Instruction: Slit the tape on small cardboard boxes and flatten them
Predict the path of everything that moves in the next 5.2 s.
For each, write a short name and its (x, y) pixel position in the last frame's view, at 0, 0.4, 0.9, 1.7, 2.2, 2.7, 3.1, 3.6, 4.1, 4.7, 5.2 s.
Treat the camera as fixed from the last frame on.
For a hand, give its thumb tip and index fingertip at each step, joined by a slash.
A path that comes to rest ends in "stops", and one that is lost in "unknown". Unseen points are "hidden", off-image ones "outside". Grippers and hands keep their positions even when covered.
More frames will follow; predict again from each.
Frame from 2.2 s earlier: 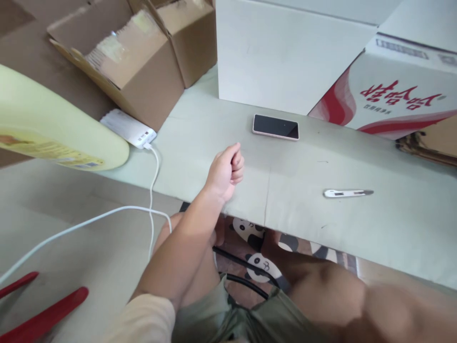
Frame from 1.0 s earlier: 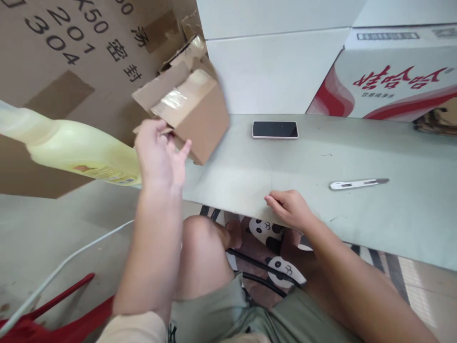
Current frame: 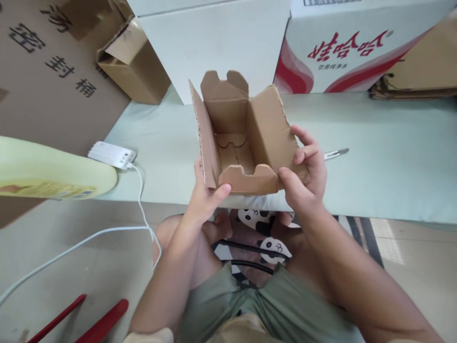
small brown cardboard box: (243, 138) (257, 135) (264, 140) (235, 156) (232, 157) (234, 159) (233, 162) (234, 141) (250, 147) (241, 157) (237, 156)
left hand: (226, 185)/(218, 154) (240, 174)/(218, 121) (197, 72)/(226, 86) (221, 154)/(222, 136) (215, 156)/(220, 137) (215, 155)/(220, 140) (204, 155)/(209, 140) (186, 146)/(201, 127) (223, 154)/(233, 163) (229, 167)/(234, 143) (222, 163)/(226, 130)
right hand: (284, 169)/(293, 168) (271, 172)/(289, 153) (286, 169)/(305, 134) (270, 188)/(254, 168) (279, 183)/(260, 168) (286, 190)/(258, 167) (273, 159)/(260, 160) (299, 159)/(277, 143) (310, 174)/(289, 156) (269, 183)/(260, 174) (288, 162)/(283, 155)

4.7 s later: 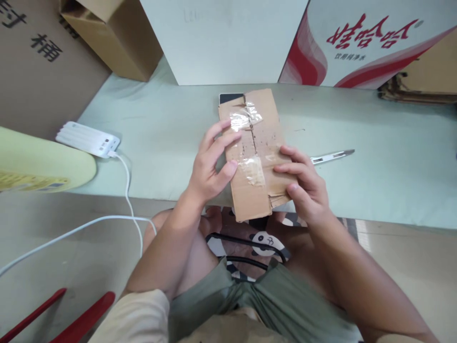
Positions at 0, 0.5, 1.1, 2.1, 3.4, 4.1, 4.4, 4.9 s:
small brown cardboard box: (256, 154) (252, 154) (254, 155) (276, 190) (273, 194) stops
white utility knife: (331, 156) (331, 156) (336, 154) (375, 163) (309, 190) (293, 200) (294, 197) (300, 201)
left hand: (238, 165)/(242, 136) (230, 160)/(235, 120) (232, 156)/(242, 134) (258, 186)/(272, 157) (256, 185)/(270, 159) stops
right hand: (284, 187)/(271, 175) (300, 162)/(293, 154) (312, 159)/(316, 156) (356, 138)/(327, 137) (278, 173)/(271, 157) (274, 175)/(271, 165) (275, 171)/(273, 164) (276, 175)/(276, 169)

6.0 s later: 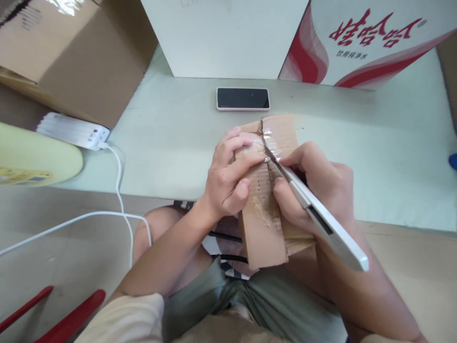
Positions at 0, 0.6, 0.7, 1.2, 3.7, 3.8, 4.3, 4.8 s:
small brown cardboard box: (269, 191) (270, 192) (270, 192) (270, 192) (255, 136) (254, 138) (245, 142) (258, 133)
white utility knife: (314, 208) (340, 225) (342, 222) (354, 230) (314, 140) stops
left hand: (250, 185)/(266, 160) (252, 183)/(269, 160) (250, 184)/(269, 161) (247, 187)/(262, 164) (207, 128)/(217, 138) (210, 131)/(215, 138) (216, 138)/(219, 142) (180, 120)/(197, 129)
right hand: (283, 180)/(289, 177) (288, 190)/(296, 190) (289, 192)/(297, 191) (292, 194)/(302, 198) (318, 172)/(289, 153) (303, 172)/(287, 154) (284, 181)/(276, 154) (320, 177)/(322, 131)

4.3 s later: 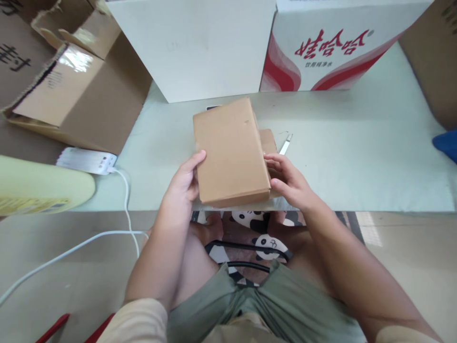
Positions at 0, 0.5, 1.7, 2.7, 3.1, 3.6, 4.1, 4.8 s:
small brown cardboard box: (232, 152) (240, 143) (260, 140) (231, 161) (222, 136) (324, 81) outside (391, 71)
left hand: (207, 152)/(211, 155) (173, 142)/(189, 147) (231, 177)/(222, 163) (188, 149)/(191, 151) (166, 137)/(177, 130) (158, 143)/(171, 142) (172, 143)/(180, 147) (141, 138)/(156, 150)
right hand: (268, 182)/(261, 158) (296, 174)/(296, 134) (265, 171)/(276, 153) (286, 158)/(283, 161) (286, 158)/(285, 170) (352, 129)/(349, 144) outside (280, 117)/(279, 113)

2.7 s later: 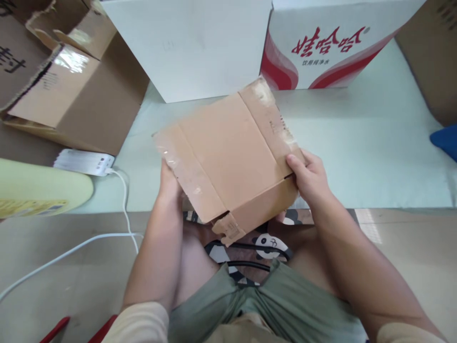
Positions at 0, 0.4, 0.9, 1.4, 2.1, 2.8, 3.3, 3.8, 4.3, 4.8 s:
small brown cardboard box: (230, 160) (220, 135) (321, 78) outside (388, 68) stops
taped brown cardboard box: (79, 97) (79, 97) (79, 97) (79, 97) (79, 97) (52, 111) (122, 115) (214, 167) (218, 164) (216, 175)
left hand: (185, 148)/(189, 150) (163, 137)/(174, 129) (155, 143)/(169, 142) (169, 142)/(177, 146) (138, 138)/(154, 150) (51, 181)/(65, 193) (25, 187)/(56, 198) (129, 148)/(151, 146) (120, 162)/(164, 160) (124, 185)/(175, 169)
right hand: (284, 156)/(281, 159) (284, 156)/(283, 168) (349, 126)/(347, 141) outside (278, 115)/(277, 111) (77, 145)/(44, 132) (128, 137)/(118, 101) (250, 166)/(246, 155) (268, 178)/(247, 174) (255, 201)/(248, 194)

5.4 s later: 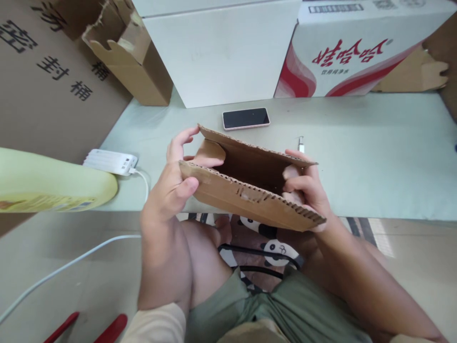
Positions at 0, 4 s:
white utility knife: (301, 145) (288, 162)
right hand: (292, 205)/(280, 194) (314, 178)/(295, 154)

